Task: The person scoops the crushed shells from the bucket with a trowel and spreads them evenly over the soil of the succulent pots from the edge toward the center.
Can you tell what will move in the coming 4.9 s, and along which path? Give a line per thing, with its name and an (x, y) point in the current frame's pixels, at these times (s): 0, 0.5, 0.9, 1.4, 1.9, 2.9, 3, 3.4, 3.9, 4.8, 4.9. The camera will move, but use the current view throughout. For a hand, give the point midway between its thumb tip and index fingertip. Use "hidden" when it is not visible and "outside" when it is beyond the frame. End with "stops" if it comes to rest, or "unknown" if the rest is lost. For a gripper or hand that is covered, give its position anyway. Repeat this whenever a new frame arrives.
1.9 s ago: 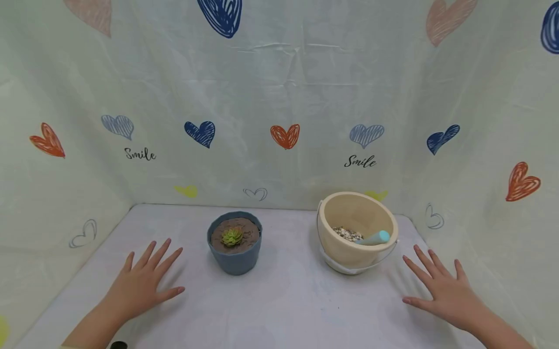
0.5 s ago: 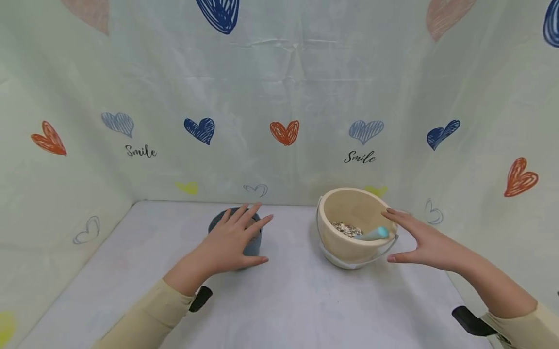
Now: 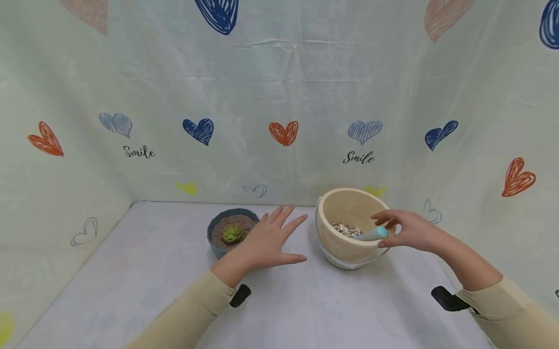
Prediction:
light blue trowel: (369, 236) (369, 234) (367, 229) (371, 225) (369, 224) (357, 224) (357, 224) (354, 225) (355, 224) (365, 223) (366, 223)
left hand: (305, 239) (329, 237) (334, 224) (336, 217) (335, 217) unknown
right hand: (374, 233) (373, 229) (371, 224) (379, 218) (377, 219) (364, 224) (364, 224) (365, 223) (371, 223) (391, 221) (393, 221)

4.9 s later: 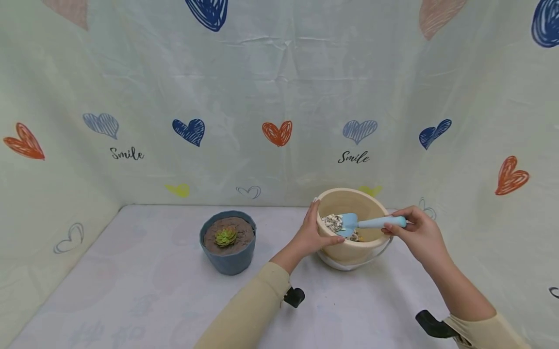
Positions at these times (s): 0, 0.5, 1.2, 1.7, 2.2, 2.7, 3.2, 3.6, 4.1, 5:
light blue trowel: (362, 224) (366, 223) (346, 216) (300, 219) (269, 219) (248, 229) (242, 231) (239, 231) (234, 227) (230, 222)
left hand: (329, 218) (326, 221) (291, 225) (244, 230) (211, 236) (207, 241) (211, 235) stops
right hand: (389, 221) (396, 223) (378, 215) (329, 214) (297, 215) (272, 222) (261, 222) (258, 221) (248, 212) (239, 205)

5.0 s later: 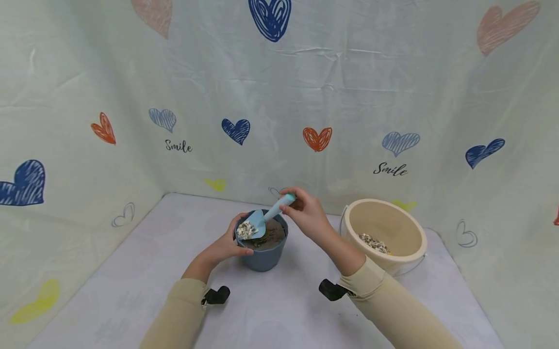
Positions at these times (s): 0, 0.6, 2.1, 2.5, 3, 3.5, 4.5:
light blue trowel: (266, 217) (266, 218) (268, 215) (271, 217) (294, 219) (338, 219) (409, 236)
left hand: (247, 232) (248, 233) (250, 236) (251, 238) (250, 237) (279, 229) (352, 246)
right hand: (276, 202) (275, 202) (275, 201) (278, 202) (305, 205) (359, 208) (426, 230)

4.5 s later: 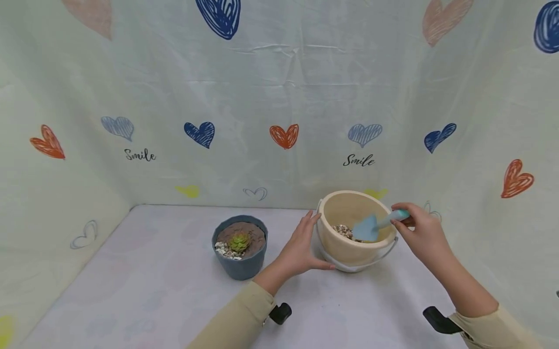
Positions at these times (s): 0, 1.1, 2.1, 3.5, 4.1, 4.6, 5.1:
light blue trowel: (378, 224) (360, 226) (355, 232) (363, 234) (370, 229) (372, 220) (347, 209)
left hand: (326, 240) (334, 234) (333, 235) (329, 233) (322, 236) (309, 237) (282, 232)
right hand: (394, 217) (368, 225) (368, 233) (389, 228) (401, 222) (404, 215) (380, 204)

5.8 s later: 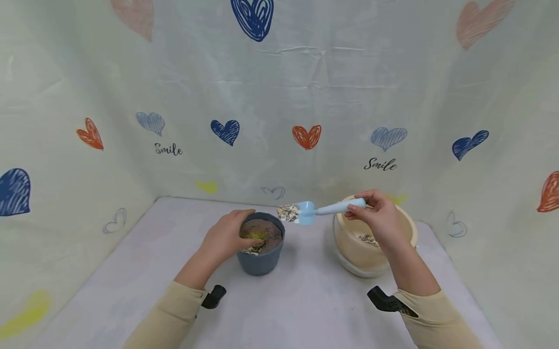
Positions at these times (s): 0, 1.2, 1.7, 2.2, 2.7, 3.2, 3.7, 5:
light blue trowel: (320, 210) (270, 224) (268, 222) (263, 219) stops
left hand: (253, 228) (240, 234) stops
right hand: (349, 204) (292, 212) (285, 208) (277, 200) (271, 196) (267, 193) stops

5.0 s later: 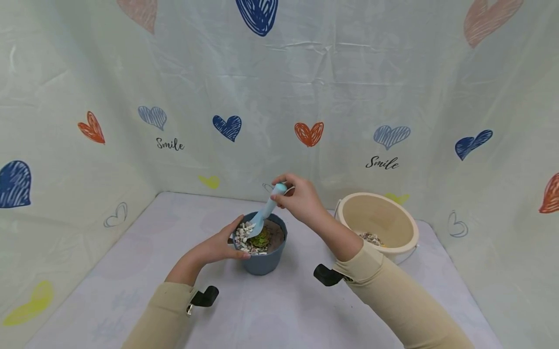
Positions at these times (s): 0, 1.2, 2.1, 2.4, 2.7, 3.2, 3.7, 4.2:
light blue trowel: (264, 215) (265, 213) (271, 212) (283, 210) (309, 210) (364, 212) (407, 212) (399, 228)
left hand: (242, 236) (241, 239) (242, 239) (248, 230) (271, 222) (313, 230) (340, 233) (352, 225)
right hand: (268, 191) (270, 190) (277, 189) (292, 188) (324, 188) (386, 189) (432, 193) (415, 214)

